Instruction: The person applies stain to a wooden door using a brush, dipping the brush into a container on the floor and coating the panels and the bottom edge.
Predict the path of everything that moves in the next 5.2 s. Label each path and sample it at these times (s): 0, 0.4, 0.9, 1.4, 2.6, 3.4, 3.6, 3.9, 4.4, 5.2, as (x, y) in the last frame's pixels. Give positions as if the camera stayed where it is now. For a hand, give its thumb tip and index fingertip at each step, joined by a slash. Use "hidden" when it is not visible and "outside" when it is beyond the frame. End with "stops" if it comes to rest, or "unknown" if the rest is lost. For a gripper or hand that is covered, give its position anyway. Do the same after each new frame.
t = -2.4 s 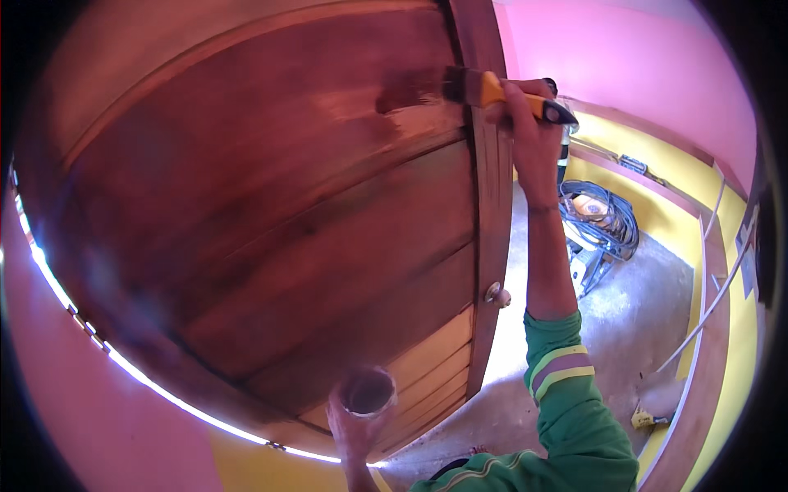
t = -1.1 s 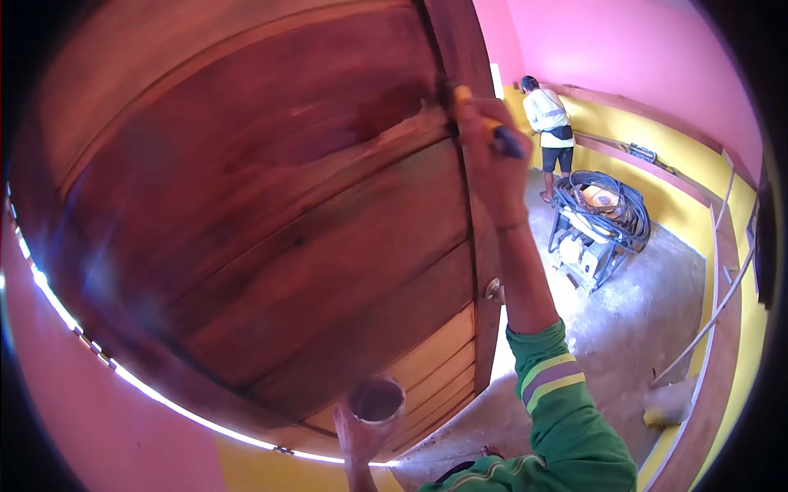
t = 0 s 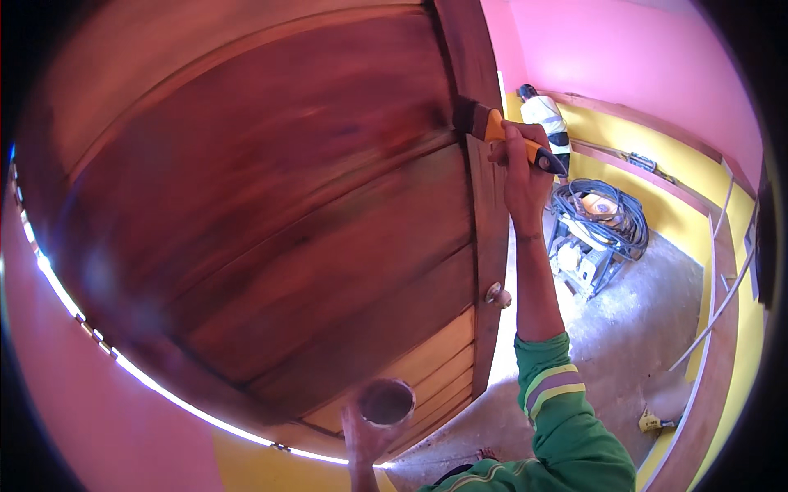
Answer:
yellow-handled paintbrush: (497, 128) (192, 281) (429, 84) (477, 52) (525, 353) (549, 422) (554, 441) (534, 439) (525, 434) (509, 432)
small can of wood stain: (385, 405) (375, 412) (377, 409) (383, 405) (395, 452) (456, 448) (468, 442) (478, 433) (496, 433) (504, 432)
left hand: (413, 420)/(371, 389) (398, 428)/(353, 400) (401, 426)/(357, 393) (407, 420)/(364, 390) (424, 467)/(387, 434) (474, 466)/(451, 433) (476, 461)/(465, 433) (486, 447)/(478, 427) (498, 445)/(494, 428) (507, 442)/(504, 426)
right hand: (507, 130)/(499, 133) (211, 313)/(198, 303) (415, 91)/(416, 97) (480, 48)/(471, 47) (539, 364)/(535, 356) (551, 435)/(552, 430) (553, 449)/(560, 443) (535, 447)/(540, 442) (525, 441)/(529, 437) (512, 431)/(514, 433)

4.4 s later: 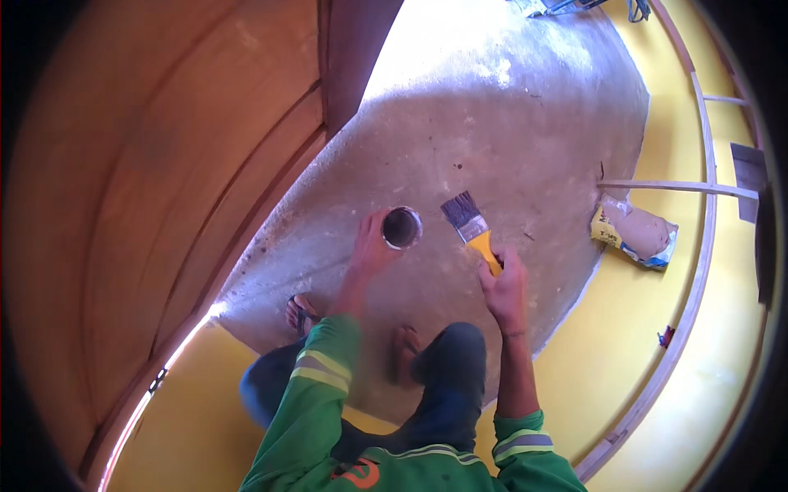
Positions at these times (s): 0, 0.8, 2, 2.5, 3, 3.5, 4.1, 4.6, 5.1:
yellow-handled paintbrush: (481, 242) (415, 207) (343, 206) (280, 236) (300, 225) (396, 237) (432, 265) (473, 256) (482, 261)
small can of wood stain: (400, 229) (406, 210) stops
left hand: (403, 246)/(389, 207) (410, 226)/(400, 192) (289, 371)/(276, 339) (277, 371)/(257, 343) (283, 376)/(262, 346) (275, 357)/(255, 330) (296, 275)/(284, 237) (340, 170)/(324, 135) (292, 221)/(287, 192)
right hand: (485, 263)/(494, 253) (423, 207)/(426, 210) (349, 222)/(353, 203) (293, 242)/(286, 228) (318, 234)/(315, 219) (406, 249)/(405, 243) (441, 277)/(441, 267) (479, 272)/(478, 261) (488, 277)/(486, 266)

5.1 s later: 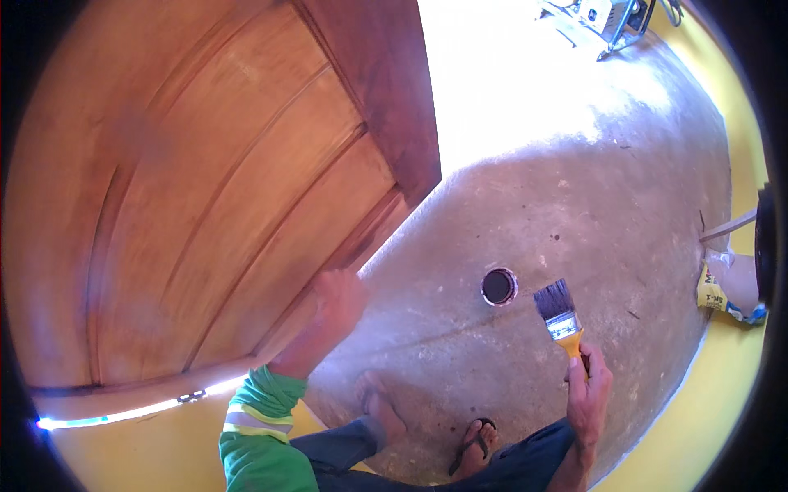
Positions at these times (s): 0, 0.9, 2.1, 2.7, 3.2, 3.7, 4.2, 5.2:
yellow-handled paintbrush: (570, 343) (567, 326) (548, 298) (543, 295) (538, 298) (536, 302) (539, 311) (535, 312)
left hand: (364, 288)/(363, 258) (314, 348)/(309, 345) (316, 331)/(309, 294) (285, 361)/(268, 333) (279, 361)/(262, 362) (282, 354)/(252, 352) (280, 358)/(250, 352) (319, 336)/(305, 306)
right hand: (576, 362)/(575, 349) (574, 344)/(569, 336) (558, 312)/(553, 309) (553, 307)/(547, 307) (547, 311)/(543, 309) (547, 316)/(543, 314) (550, 323)/(544, 317) (545, 325)/(542, 318)

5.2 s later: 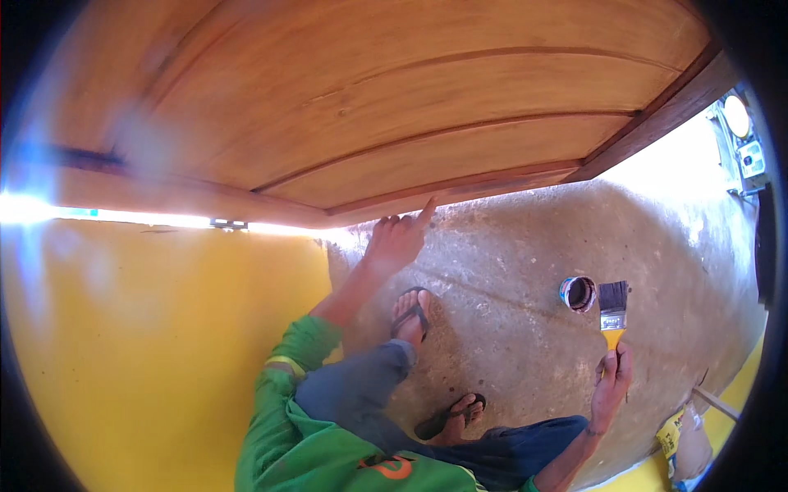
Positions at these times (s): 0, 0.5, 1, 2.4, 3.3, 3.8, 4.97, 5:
yellow-handled paintbrush: (612, 336) (613, 337) (616, 339) (618, 346) (618, 321) (613, 327) (629, 306) (628, 305)
left hand: (417, 232)/(426, 197) (365, 245)/(353, 230) (348, 243)/(336, 211) (347, 235)/(334, 221) (351, 257)/(339, 239) (366, 232)/(332, 214) (359, 261)/(354, 230) (368, 252)/(365, 219)
right hand: (615, 351)/(611, 344) (616, 350)/(612, 344) (619, 352)/(613, 346) (617, 362)/(614, 359) (622, 341)/(622, 332) (614, 341)/(612, 337) (634, 325)/(632, 317) (633, 324)/(631, 315)

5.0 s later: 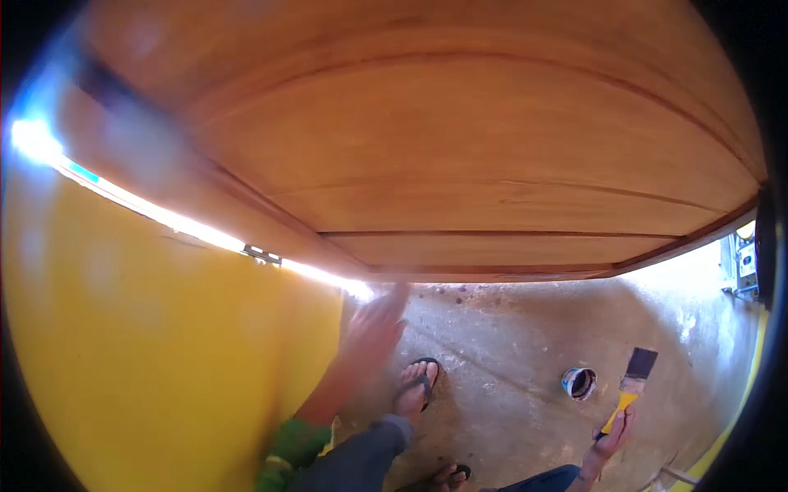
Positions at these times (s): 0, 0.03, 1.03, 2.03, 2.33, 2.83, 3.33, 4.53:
yellow-handled paintbrush: (627, 399) (626, 398) (628, 374) (634, 384) (635, 388) (638, 397) (640, 394) (634, 381)
left hand: (390, 328)/(394, 295) (400, 320)/(407, 286) (576, 320)/(607, 279) (621, 254)/(642, 223) (637, 258)/(663, 225) (618, 246)/(643, 215) (607, 281)/(619, 235) (392, 283)/(390, 246)
right hand: (628, 415)/(627, 408) (628, 414)/(627, 406) (623, 389)/(618, 381) (628, 398)/(622, 391) (629, 403)/(624, 396) (630, 409)/(624, 402) (635, 408)/(628, 399) (631, 397)/(624, 392)

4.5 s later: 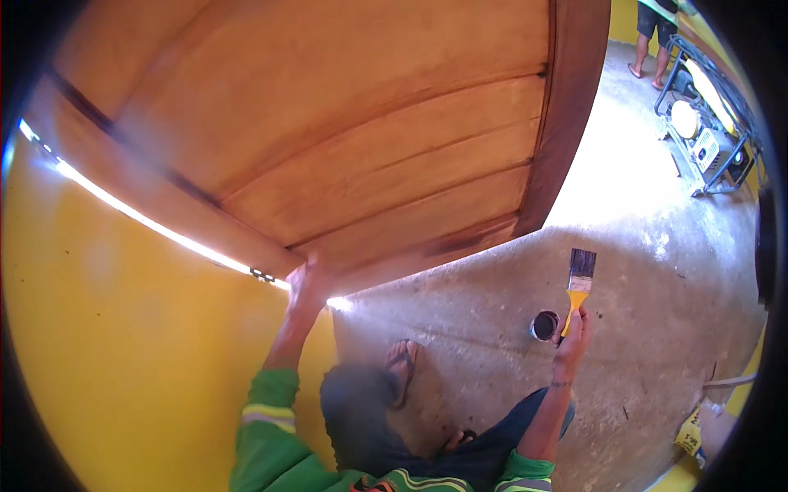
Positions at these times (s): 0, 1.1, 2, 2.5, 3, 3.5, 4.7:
yellow-handled paintbrush: (577, 296) (573, 293) (565, 291) (558, 290) (571, 294) (605, 311) (556, 328)
left hand: (343, 269)/(338, 249) (329, 271)/(317, 254) (331, 264)/(305, 252) (329, 270)/(322, 269) (323, 299)/(325, 303) (320, 354)/(327, 345) (481, 168)/(495, 127)
right hand: (581, 311)/(574, 310) (575, 304)/(568, 304) (568, 303)/(562, 302) (562, 302)/(556, 302) (576, 307)/(569, 306) (587, 336)/(588, 331) (562, 341)/(554, 337)

